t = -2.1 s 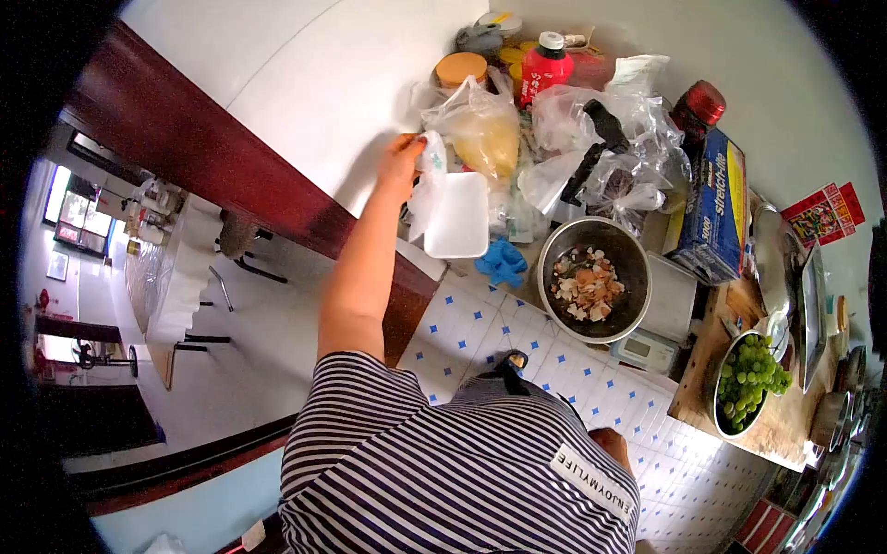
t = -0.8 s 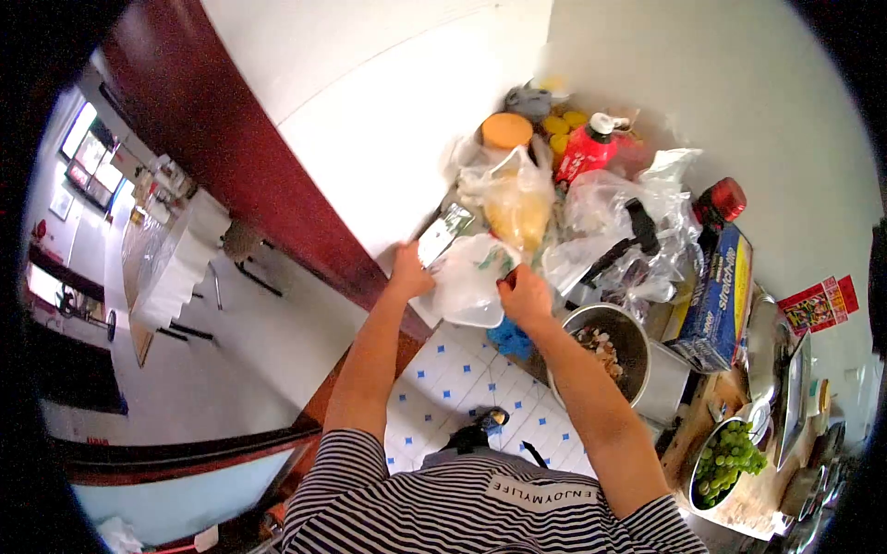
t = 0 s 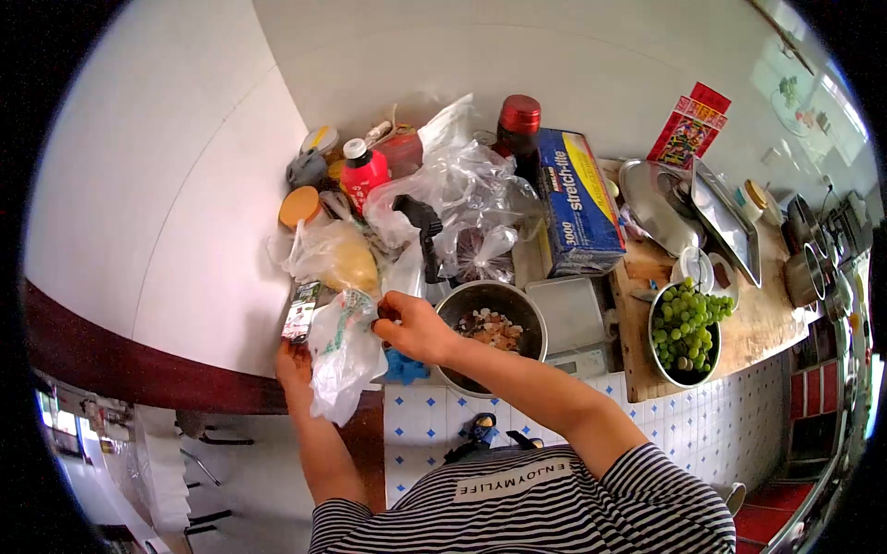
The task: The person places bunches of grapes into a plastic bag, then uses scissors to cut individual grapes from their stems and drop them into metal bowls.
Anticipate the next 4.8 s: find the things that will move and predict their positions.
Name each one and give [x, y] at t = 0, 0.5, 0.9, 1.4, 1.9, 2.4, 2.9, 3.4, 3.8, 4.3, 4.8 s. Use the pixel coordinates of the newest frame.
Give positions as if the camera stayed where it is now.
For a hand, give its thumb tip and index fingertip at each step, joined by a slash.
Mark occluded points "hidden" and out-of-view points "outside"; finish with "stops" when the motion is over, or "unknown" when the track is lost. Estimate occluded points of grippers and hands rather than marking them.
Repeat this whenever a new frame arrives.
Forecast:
translucent plastic bag with green print: [344, 352] [521, 419] [630, 415] [726, 455] [748, 501] [751, 516] [767, 508] [776, 503] [771, 519] [773, 523] [773, 494]
black smartphone: [302, 312] [386, 160] [564, 154] [581, 166] stops
left hand: [285, 337]/[295, 335] [335, 205]/[343, 194] [543, 154]/[545, 154] [568, 152]/[554, 147] [773, 469]/[771, 464] [753, 521]/[756, 514] [767, 490]/[774, 485] [785, 479]/[780, 479] [781, 500]/[786, 491] [791, 507]/[795, 493] [791, 456]/[787, 459]
right hand: [378, 325]/[382, 318] [593, 392]/[571, 362] [688, 432]/[686, 406] [749, 501]/[750, 479] [745, 544]/[750, 532] [760, 518]/[755, 515] [762, 529]/[757, 528] [778, 530]/[778, 534] [774, 533]/[775, 532] [772, 529]/[767, 530] [781, 502]/[776, 502]

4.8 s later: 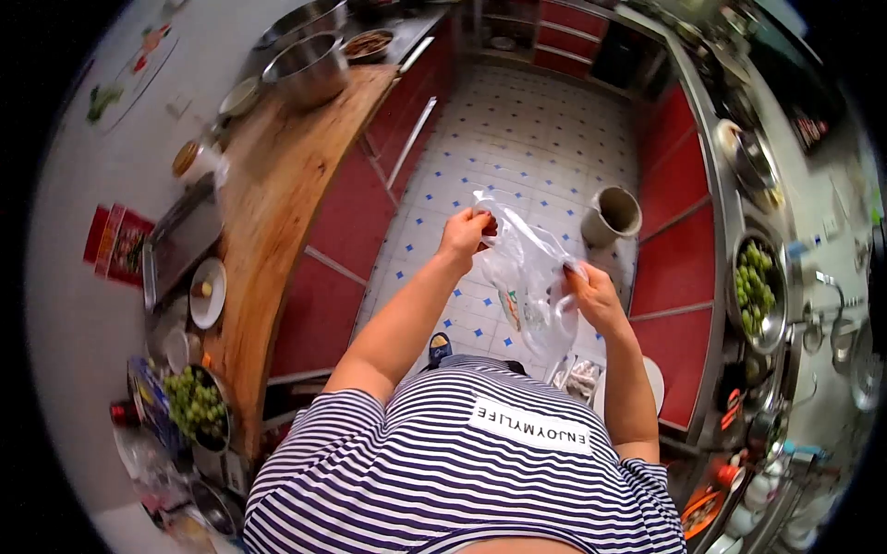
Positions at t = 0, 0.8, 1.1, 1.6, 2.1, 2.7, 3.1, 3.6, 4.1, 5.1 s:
translucent plastic bag with green print: [531, 284] [346, 234] [415, 386] [284, 473] [263, 501] [226, 518] [145, 485] [122, 321] [164, 217] [217, 207]
compact bunch of green grapes: [181, 399] [181, 399] [181, 399] [181, 399] [184, 416] [171, 394] [162, 355] [210, 236] [257, 227] [297, 240]
left hand: [488, 212]/[494, 217] [244, 269]/[250, 276] [364, 408]/[371, 405] [286, 488]/[297, 484] [267, 509]/[276, 509] [222, 546]/[225, 535] [122, 512]/[128, 498] [88, 311]/[95, 299] [226, 217]/[202, 207] [239, 210]/[232, 196]
right hand: [568, 268]/[561, 278] [467, 134]/[474, 130] [455, 346]/[457, 331] [183, 415]/[159, 424] [183, 405]/[165, 434] [170, 401]/[157, 398] [153, 359]/[147, 362] [200, 237]/[187, 234] [247, 240]/[232, 201] [288, 246]/[282, 216]

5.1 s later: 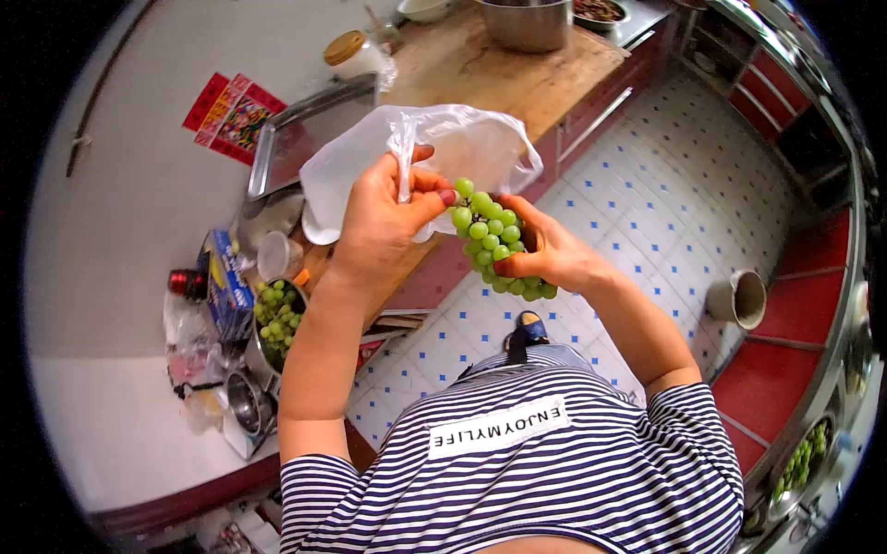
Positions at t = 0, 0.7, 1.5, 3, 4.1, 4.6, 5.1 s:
translucent plastic bag with green print: [409, 166] [623, 199] [787, 293] [429, 356] [385, 396] [344, 412] [352, 292]
compact bunch of green grapes: [496, 241] [712, 368] [778, 368] hidden [373, 430] [317, 447] [339, 348]
loose long-stemmed bunch of green grapes: [277, 316] [277, 316] [277, 316] [277, 316] [260, 334] [220, 281] [274, 95]
left hand: [450, 192]/[434, 155] [750, 259]/[739, 251] [801, 282]/[794, 287] [376, 411]/[382, 398] [324, 465]/[328, 449] [245, 480]/[252, 482] [149, 307]/[163, 303]
right hand: [501, 267]/[491, 205] [731, 393]/[737, 351] [800, 379]/[799, 355] [419, 392]/[415, 393] [240, 317]/[235, 318] [202, 277]/[206, 264] [258, 79]/[273, 75]

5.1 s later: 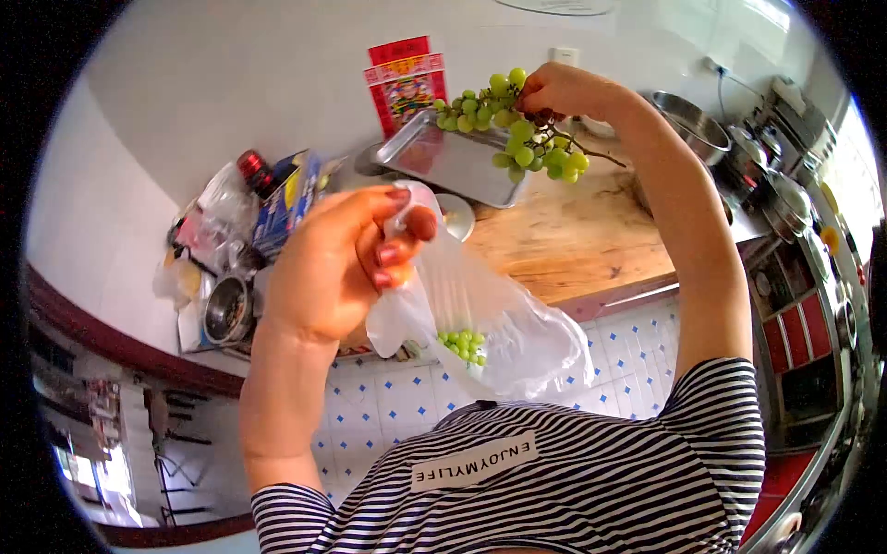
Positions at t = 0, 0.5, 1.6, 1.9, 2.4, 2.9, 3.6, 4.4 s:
translucent plastic bag with green print: [478, 312] [580, 211] [539, 212] stops
compact bunch of green grapes: [464, 346] [591, 238] [559, 234] stops
loose long-stemmed bunch of green grapes: [513, 125] [675, 151] [638, 228] [630, 236] stops
orange-handled scissors: outside outside outside outside outside outside outside [631, 298]
left hand: [386, 190]/[405, 203] [541, 117]/[550, 124] [633, 246]/[636, 253] [613, 247]/[618, 250] [614, 232]/[614, 242] [638, 312]/[634, 319] [663, 334]/[662, 334] [610, 237]/[608, 235]
right hand: [520, 106]/[525, 111] [676, 142]/[678, 144] [643, 217]/[651, 224] [635, 226]/[640, 230] [659, 388]/[653, 388] outside outside [664, 287]/[630, 289]

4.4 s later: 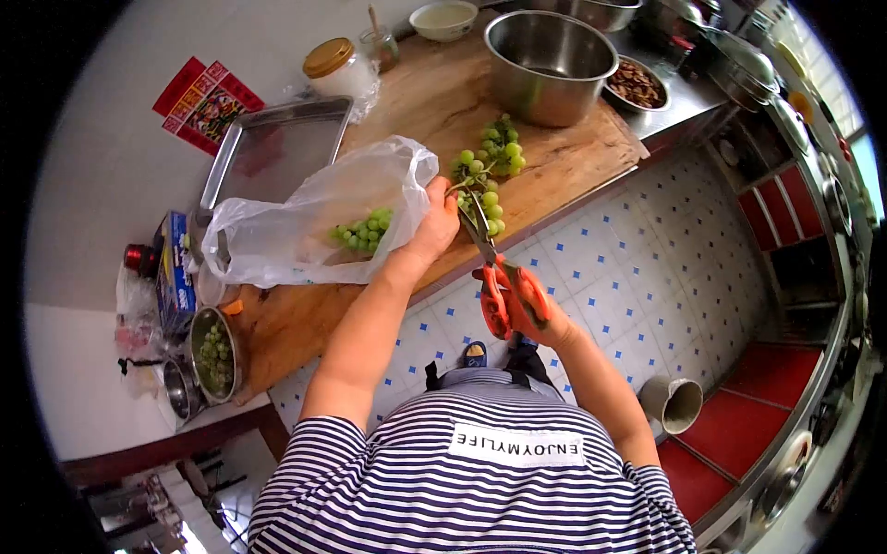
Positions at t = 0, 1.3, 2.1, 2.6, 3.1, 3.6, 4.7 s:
translucent plastic bag with green print: [326, 222] [326, 222] [326, 222] [326, 222] [326, 222] [326, 222] [381, 232]
loose long-stemmed bunch of green grapes: [488, 170] [493, 171] [493, 171] [493, 171] [489, 171] [515, 158] [311, 211]
orange-handled scissors: [500, 274] [584, 283] [644, 455] [644, 413] [581, 219] [558, 166] [492, 180]
left hand: [448, 194]/[447, 191] [474, 206]/[481, 205] [705, 422]/[710, 410] [521, 225]/[517, 212] [468, 189]/[466, 185] [492, 134]/[486, 131] [259, 190]/[264, 195]
right hand: [528, 270]/[480, 277] [582, 281]/[561, 288] [642, 452]/[632, 450] [644, 403]/[635, 411] [580, 234]/[595, 221] [563, 174]/[573, 165] [403, 157]/[421, 130]

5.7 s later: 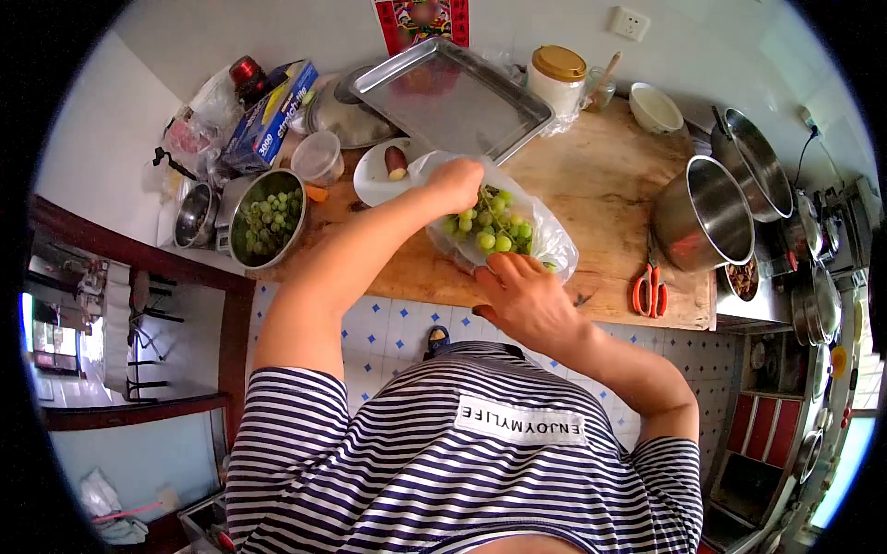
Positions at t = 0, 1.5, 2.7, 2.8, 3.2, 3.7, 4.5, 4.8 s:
loose long-stemmed bunch of green grapes: [489, 222] [513, 243] hidden hidden hidden [507, 224] hidden hidden
bunch of green and purplish grapes: [269, 235] [269, 235] [258, 233] [250, 225] [225, 193] [247, 134] [522, 242] [528, 251]
orange-handled scissors: [649, 281] [642, 287] [564, 361] [557, 365] [559, 372] [597, 351] [611, 297] [616, 253]
left hand: [467, 190]/[468, 186] [441, 259]/[445, 250] [231, 219]/[234, 212] [223, 215]/[225, 208] [195, 186]/[200, 178] [192, 108]/[212, 104] [526, 215]/[527, 215] [517, 232]/[518, 231]
right hand: [485, 300]/[480, 275] [644, 294]/[652, 281] [567, 366]/[578, 361] [566, 370]/[576, 363] [571, 382]/[576, 366] [598, 363]/[594, 358] [609, 311]/[606, 311] [610, 278]/[620, 276]

